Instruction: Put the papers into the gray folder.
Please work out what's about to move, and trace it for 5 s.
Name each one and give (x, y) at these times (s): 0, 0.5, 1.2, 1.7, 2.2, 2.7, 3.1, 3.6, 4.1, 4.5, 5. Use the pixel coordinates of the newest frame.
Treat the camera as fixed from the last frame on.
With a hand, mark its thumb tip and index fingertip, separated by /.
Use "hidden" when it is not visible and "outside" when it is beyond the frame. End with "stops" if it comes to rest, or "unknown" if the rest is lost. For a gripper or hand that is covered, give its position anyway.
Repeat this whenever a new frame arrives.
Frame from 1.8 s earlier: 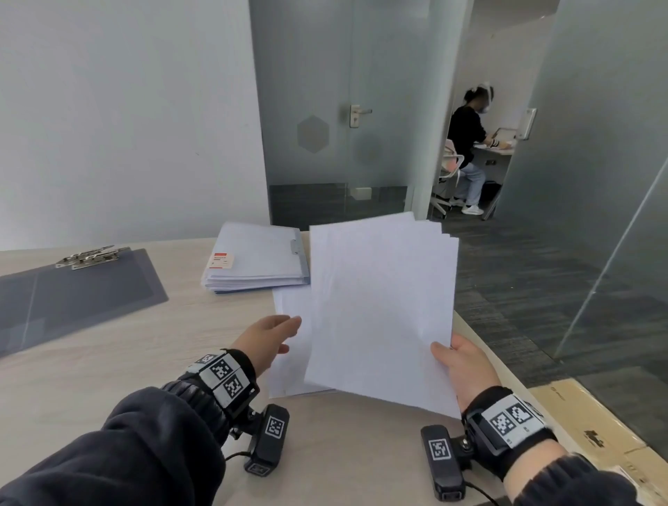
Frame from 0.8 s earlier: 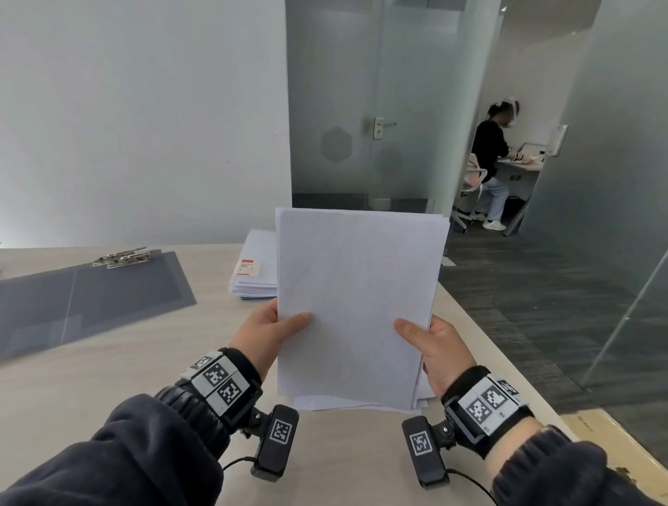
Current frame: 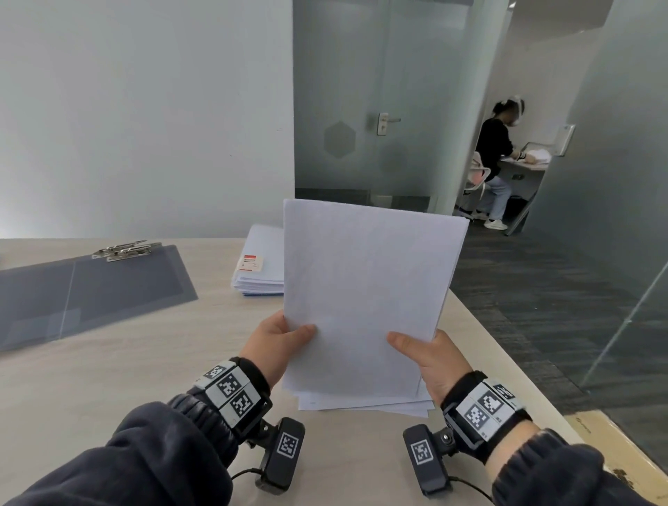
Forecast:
stack of white papers: (365, 299) (276, 284) (258, 294) (238, 296) (186, 329) (126, 376) (121, 400) stops
gray folder with metal clips: (83, 294) (83, 294) (37, 312) (65, 393) (105, 373) stops
left hand: (316, 328)/(314, 319) (184, 294)/(200, 308) (110, 347)/(103, 357) (41, 409)/(63, 398) outside outside outside outside outside outside outside
right hand: (387, 334)/(383, 325) (301, 328)/(296, 328) (255, 330)/(253, 329) (228, 344)/(225, 342) (161, 375)/(160, 370) (96, 412)/(91, 408) (86, 408)/(89, 384) (106, 409)/(93, 387) (114, 411)/(107, 381) stops

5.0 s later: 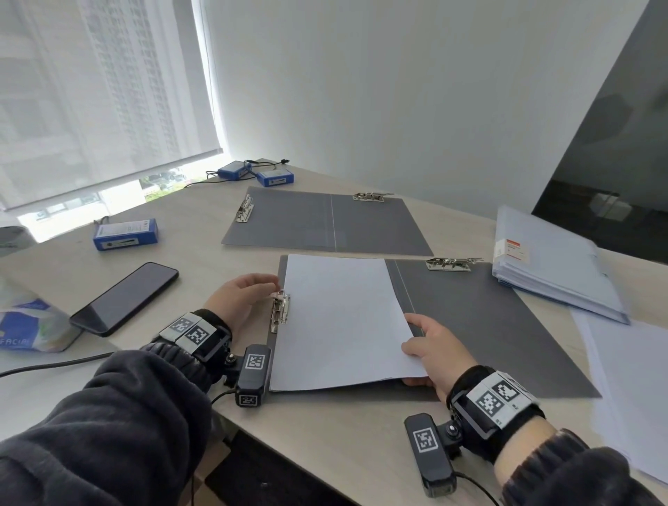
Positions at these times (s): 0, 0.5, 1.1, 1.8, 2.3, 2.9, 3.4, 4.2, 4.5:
stack of white papers: (342, 321) (342, 321) (343, 320) (344, 319) (336, 316) (313, 293) stops
left hand: (271, 291)/(279, 285) (278, 297)/(281, 291) (280, 325)/(276, 290) (277, 325)/(275, 292) (269, 325)/(271, 291) (491, 336)/(503, 339) (648, 399)/(662, 383) (665, 439)/(642, 387) (664, 443)/(636, 382)
right hand: (404, 348)/(394, 318) (404, 348)/(395, 319) (406, 347)/(398, 318) (405, 346)/(397, 318) (404, 339)/(396, 324) (592, 387)/(571, 374) outside outside outside

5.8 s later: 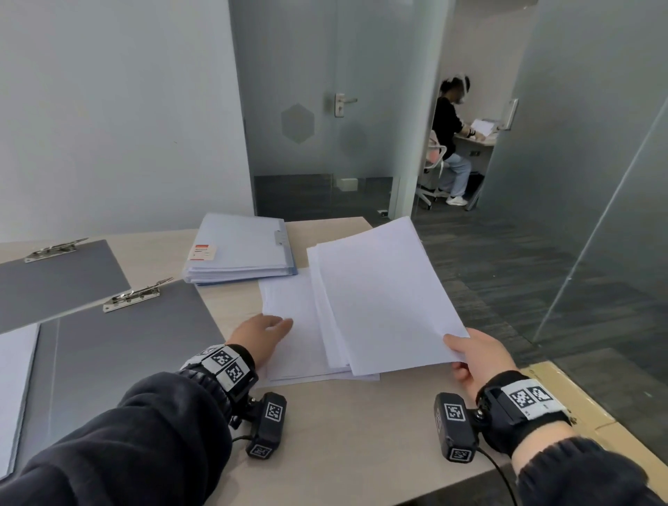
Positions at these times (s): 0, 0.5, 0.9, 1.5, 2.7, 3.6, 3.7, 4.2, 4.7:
stack of white papers: (14, 391) (14, 391) (14, 391) (14, 391) outside outside stops
gray folder with metal clips: (94, 365) (94, 365) (94, 365) (94, 365) (52, 380) (14, 432) stops
stack of white papers: (384, 299) (289, 271) (197, 235) (153, 300) (215, 278) (156, 293) (155, 293) (158, 352) (154, 420)
left hand: (293, 318)/(284, 319) (240, 285)/(243, 271) (114, 265)/(121, 262) (81, 339)/(85, 329) (99, 417)/(105, 385) (27, 341)/(54, 321) (24, 338)/(50, 316) (56, 363)/(75, 365) (48, 397)/(51, 397)
right hand: (446, 342)/(442, 333) (356, 332)/(350, 318) (260, 315)/(253, 296) (190, 325)/(187, 311) (224, 294)/(224, 300) (168, 328)/(158, 319) (157, 329)/(156, 318) (197, 310)/(184, 303) (187, 341)/(191, 329)

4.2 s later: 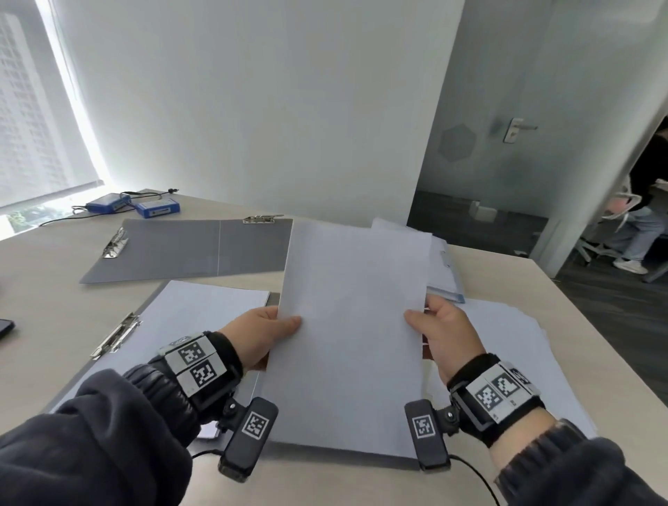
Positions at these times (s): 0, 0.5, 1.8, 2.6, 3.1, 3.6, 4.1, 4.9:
stack of white papers: (351, 336) (324, 389) (323, 377) (324, 376) (327, 377) stops
left hand: (300, 320)/(307, 325) (272, 340)/(272, 341) (277, 327)/(269, 334) (269, 308)/(275, 309) (275, 314)/(280, 312) (276, 315)/(282, 314) (279, 314)/(283, 313) (327, 345)/(324, 313)
right hand: (407, 315)/(398, 305) (378, 336)/(379, 326) (383, 315)/(380, 316) (381, 317)/(379, 319) (382, 319)/(380, 320) (381, 319)/(377, 318) (379, 320)/(376, 318) (383, 316)/(379, 313)

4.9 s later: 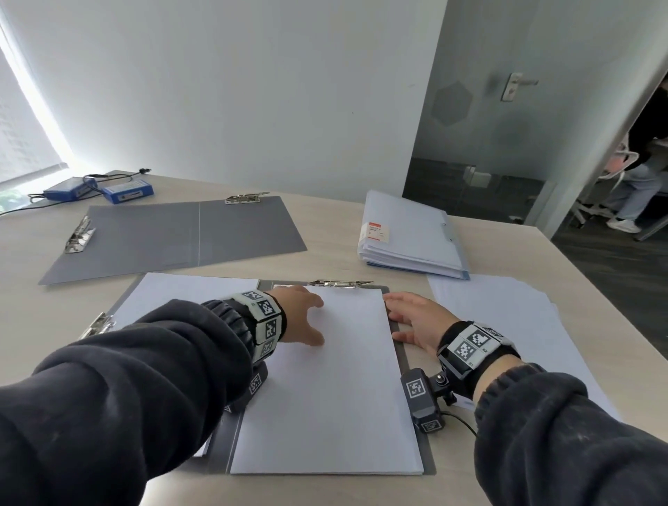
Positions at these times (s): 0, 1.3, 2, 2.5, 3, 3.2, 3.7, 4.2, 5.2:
stack of white papers: (177, 292) (177, 292) (177, 292) (177, 292) (177, 292) (139, 355) (230, 256) (268, 229) hidden
gray folder with metal clips: (242, 376) (242, 376) (242, 376) (242, 376) (224, 367) (236, 354) (317, 268) (339, 274) (416, 246)
stack of white papers: (332, 376) (332, 376) (332, 376) (332, 376) (324, 363) (329, 335) (416, 269) (421, 287) hidden
left hand: (325, 339)/(320, 302) (327, 346)/(327, 305) (315, 361)/(318, 309) (327, 428)/(316, 360) (320, 404)/(302, 353) (314, 370)/(304, 361) (321, 363)/(319, 417) (290, 301)/(293, 288) (340, 286)/(347, 284)
right hand: (385, 302)/(380, 298) (330, 298)/(309, 273) (352, 312)/(344, 289) (400, 350)/(392, 340) (360, 387)/(360, 372) (384, 372)/(372, 348) (478, 326)/(472, 290) (481, 324)/(474, 295) (489, 257)/(468, 258)

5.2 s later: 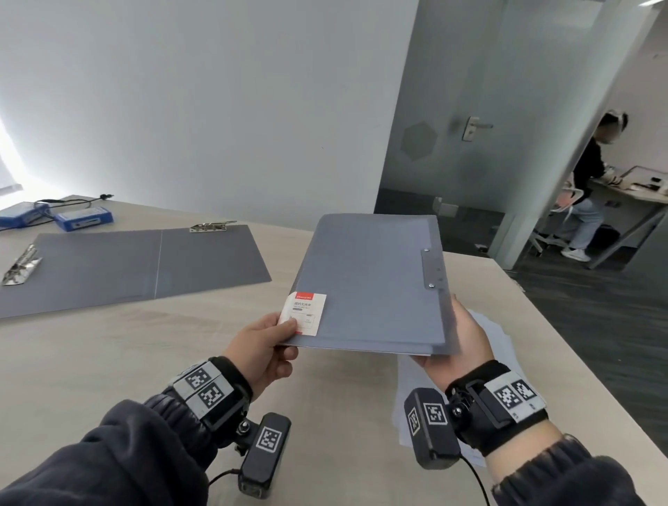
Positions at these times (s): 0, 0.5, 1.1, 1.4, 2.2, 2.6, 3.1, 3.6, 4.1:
gray folder with metal clips: (371, 284) (375, 244) (371, 257) stops
left hand: (296, 323)/(304, 321) (330, 261)/(328, 265) (334, 257)/(327, 269) (344, 303)/(329, 296) (466, 420)/(443, 397) (478, 433)/(460, 406) (476, 427)/(460, 399) (461, 381)/(464, 384) (464, 378)/(470, 384)
right hand: (439, 294)/(419, 296) (425, 284)/(426, 267) (426, 282)/(425, 294) (474, 315)/(470, 316) (584, 418)/(572, 418) (620, 431)/(610, 430) (590, 445)/(584, 445) (589, 446)/(573, 432) (606, 440)/(597, 434)

